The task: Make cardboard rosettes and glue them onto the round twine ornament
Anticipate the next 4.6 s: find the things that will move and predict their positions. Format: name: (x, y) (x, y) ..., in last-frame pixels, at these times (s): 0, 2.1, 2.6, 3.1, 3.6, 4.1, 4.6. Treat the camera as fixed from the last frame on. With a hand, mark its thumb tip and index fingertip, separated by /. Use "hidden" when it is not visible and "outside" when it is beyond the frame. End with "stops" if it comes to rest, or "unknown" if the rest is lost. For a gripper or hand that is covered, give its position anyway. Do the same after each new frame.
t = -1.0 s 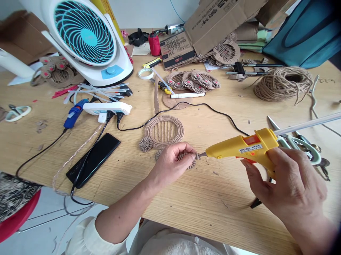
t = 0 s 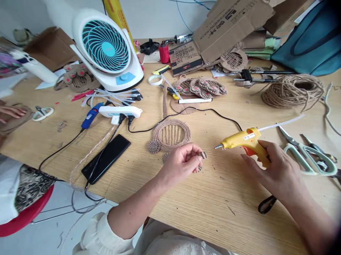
yellow hot glue gun: (246, 140) (231, 128) stops
small corrugated cardboard strip: (200, 159) (175, 158) stops
round cardboard disc: (184, 106) (185, 104) (191, 92) (261, 202) (233, 190) (223, 177) (215, 188)
right hand: (243, 155)/(253, 144) (190, 101)/(194, 101) unknown

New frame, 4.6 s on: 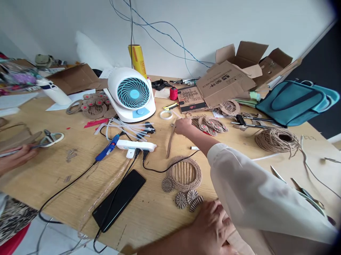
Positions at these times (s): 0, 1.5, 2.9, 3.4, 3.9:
round cardboard disc: (238, 239) (245, 223) (229, 232) stops
yellow and black utility knife: hidden (287, 235) (268, 238) (266, 226) (244, 212)
left hand: outside/(228, 229) (230, 244)/(233, 198) outside/(228, 205) outside/(221, 204) (223, 251)/(220, 200)

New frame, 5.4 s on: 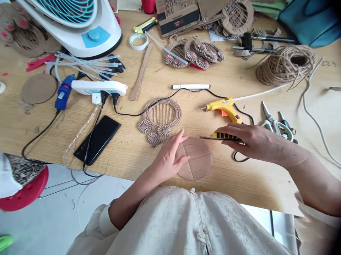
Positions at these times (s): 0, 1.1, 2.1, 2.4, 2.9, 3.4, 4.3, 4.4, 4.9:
round cardboard disc: (193, 159) (192, 160) (194, 160) (194, 160) (194, 160) (194, 161) (200, 159) stops
yellow and black utility knife: hidden (222, 142) (204, 140) (198, 141) (197, 141) (208, 142) (218, 147) stops
left hand: (188, 157)/(185, 130) (176, 159)/(183, 145) (192, 160)/(188, 132) (193, 160)/(187, 130) (193, 161)/(186, 131) (186, 160)/(185, 137) (200, 160)/(197, 138) stops

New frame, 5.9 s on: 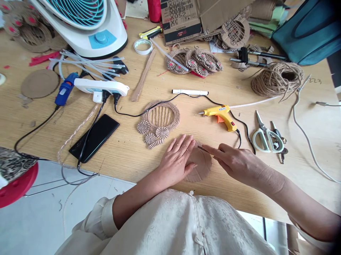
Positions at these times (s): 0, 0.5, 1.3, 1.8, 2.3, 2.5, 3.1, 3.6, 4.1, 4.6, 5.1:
yellow and black utility knife: (209, 151) (209, 151) (213, 152) (212, 153) (214, 155) (214, 157) (215, 159) (216, 160) (218, 162) (218, 165) (218, 167)
left hand: (196, 164)/(195, 142) (198, 167)/(195, 141) (198, 164)/(195, 141) (197, 162)/(194, 141) (194, 159)/(195, 141) (193, 159)/(195, 141) (195, 167)/(196, 149) (196, 182)/(202, 170) (193, 176)/(202, 172) (194, 177)/(203, 170) (195, 178)/(203, 170)
right hand: (219, 157)/(203, 146) (219, 157)/(202, 146) (220, 160)/(202, 145) (223, 162)/(201, 144) (222, 164)/(203, 146) (222, 166)/(204, 147) (222, 168)/(204, 150) (220, 169)/(205, 147) (223, 172)/(206, 150) (224, 176)/(207, 152) (221, 179)/(209, 153)

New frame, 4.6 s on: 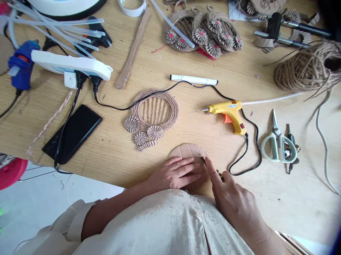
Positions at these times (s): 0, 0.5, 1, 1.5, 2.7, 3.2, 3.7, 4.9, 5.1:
round cardboard disc: (189, 166) (189, 166) (188, 167) (192, 164) (192, 164) (197, 167) stops
left hand: (189, 184)/(199, 176) (190, 186)/(199, 176) (192, 191)/(199, 175) (196, 190)/(195, 164) (200, 187)/(197, 157) (200, 190)/(203, 152) (201, 187)/(202, 149) stops
right hand: (222, 184)/(207, 158) (219, 186)/(209, 159) (218, 192)/(209, 166) (222, 178)/(211, 156) (217, 190)/(213, 164) (223, 181)/(215, 158) (220, 185)/(214, 161) (219, 193)/(215, 167) (217, 194)/(216, 168)

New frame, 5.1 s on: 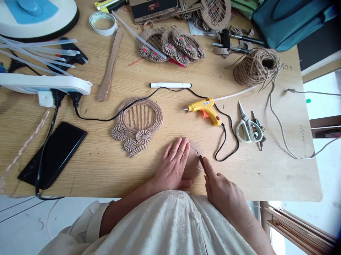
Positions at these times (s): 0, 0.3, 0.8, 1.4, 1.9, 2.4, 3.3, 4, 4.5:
yellow and black utility knife: (204, 166) (204, 168) (207, 158) (212, 161) (206, 162) (207, 167) (207, 158) (208, 167) (207, 155)
right hand: (210, 181)/(205, 159) (209, 184)/(204, 162) (216, 168)/(203, 152) (218, 172)/(204, 153) (217, 179)/(206, 157) (215, 181)/(207, 161) (220, 172)/(206, 154) (213, 179)/(207, 161) (214, 164)/(204, 150)

